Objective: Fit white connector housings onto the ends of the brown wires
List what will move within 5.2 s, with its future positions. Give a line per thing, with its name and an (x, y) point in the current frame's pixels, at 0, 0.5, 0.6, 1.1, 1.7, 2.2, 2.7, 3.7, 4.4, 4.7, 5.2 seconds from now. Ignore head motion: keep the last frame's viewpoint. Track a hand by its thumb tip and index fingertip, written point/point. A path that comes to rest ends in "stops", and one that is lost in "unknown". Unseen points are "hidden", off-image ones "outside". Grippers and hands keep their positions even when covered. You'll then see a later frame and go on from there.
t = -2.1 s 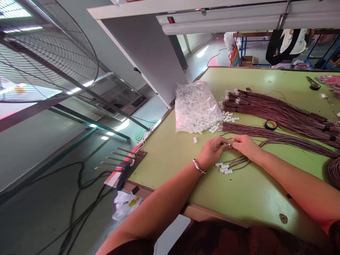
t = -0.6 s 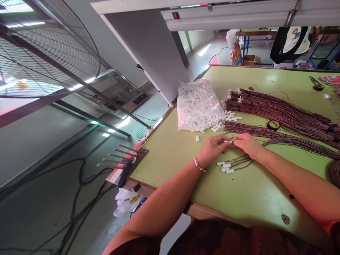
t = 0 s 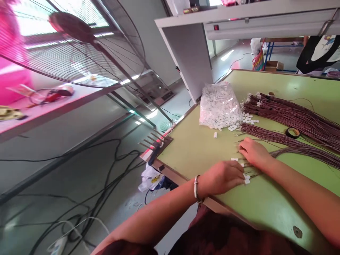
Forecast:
white connector housing: (215, 135) (217, 133) (219, 134) (239, 141) (241, 141) (243, 143) (243, 144) hidden hidden hidden hidden
white connector housing: hidden hidden hidden hidden hidden hidden hidden hidden (227, 134) (228, 134) (238, 137)
brown wire: (239, 147) (241, 141) (243, 142) (247, 141) (247, 143) (246, 144) (246, 145) hidden hidden hidden hidden
left hand: (241, 176)/(242, 175) (218, 135)/(217, 134) (220, 137)/(218, 138) (238, 139)/(239, 137) (240, 142)/(239, 140) (243, 144)/(243, 142) (243, 145)/(242, 143) (231, 129)/(233, 131) (222, 138)/(225, 134) (227, 136)/(232, 133) (239, 136)/(238, 135)
right hand: (241, 149)/(240, 151) (243, 144)/(244, 146) (244, 144)/(245, 148) (250, 143)/(249, 146) (251, 144)/(249, 147) (248, 145)/(246, 147) (248, 147)/(247, 150) (246, 142)/(244, 142) (247, 144)/(246, 145) (248, 144)/(246, 146) (250, 141)/(248, 146)

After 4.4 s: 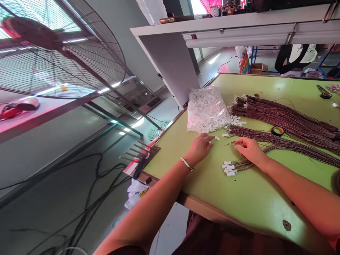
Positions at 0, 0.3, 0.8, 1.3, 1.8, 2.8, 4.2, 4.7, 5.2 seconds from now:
white connector housing: (217, 138) (218, 138) (226, 140) (230, 143) (230, 144) (233, 144) (236, 149) hidden hidden
brown wire: (233, 143) (234, 142) (236, 142) (237, 144) (237, 144) (238, 145) (238, 149) hidden hidden
left hand: (212, 143)/(215, 138) (216, 140)/(221, 137) (227, 139)/(227, 138) (229, 143)/(231, 141) (231, 144)/(231, 139) (235, 146)/(237, 141) (233, 150)/(233, 151) (219, 141)/(217, 148) (218, 137)/(219, 138)
right hand: (236, 146)/(236, 147) (237, 146)/(236, 148) (239, 143)/(238, 148) (239, 144)/(239, 149) (239, 144)/(239, 149) (237, 145)/(238, 151) (239, 150)/(240, 153) (233, 144)/(232, 144) (235, 142)/(232, 143)

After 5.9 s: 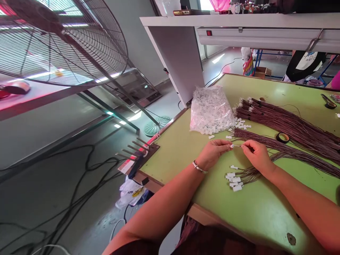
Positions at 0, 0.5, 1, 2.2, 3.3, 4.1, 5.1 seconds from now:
white connector housing: (232, 146) (232, 147) (236, 151) (237, 155) hidden hidden hidden
white connector housing: (229, 137) (229, 137) (229, 137) (229, 137) hidden (230, 145) (232, 145)
brown wire: (239, 146) (239, 147) (239, 151) (240, 154) hidden hidden hidden
left hand: (232, 147)/(231, 145) (233, 149)/(235, 145) (237, 152)/(236, 152) (237, 155)/(236, 156) (223, 138)/(230, 133) (230, 143)/(230, 144) (233, 145)/(230, 146)
right hand: (243, 147)/(242, 150) (242, 147)/(242, 151) (240, 150)/(241, 154) (240, 154)/(242, 157) (238, 147)/(237, 147) (238, 151)/(239, 153) (238, 147)/(240, 150)

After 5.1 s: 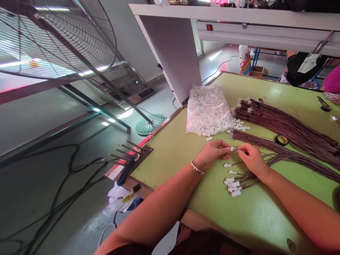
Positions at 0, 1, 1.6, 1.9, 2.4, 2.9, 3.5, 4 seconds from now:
white connector housing: (232, 149) (233, 152) (233, 156) hidden hidden hidden hidden hidden
white connector housing: (209, 138) (209, 138) (209, 138) (214, 141) (222, 147) (229, 148) (232, 152) (232, 152)
left hand: (233, 149)/(229, 150) (235, 153)/(231, 152) (234, 159)/(231, 159) (218, 148)/(218, 149) (223, 146)/(224, 145) (230, 148)/(228, 147) (234, 154)/(232, 153) (234, 155)/(232, 153)

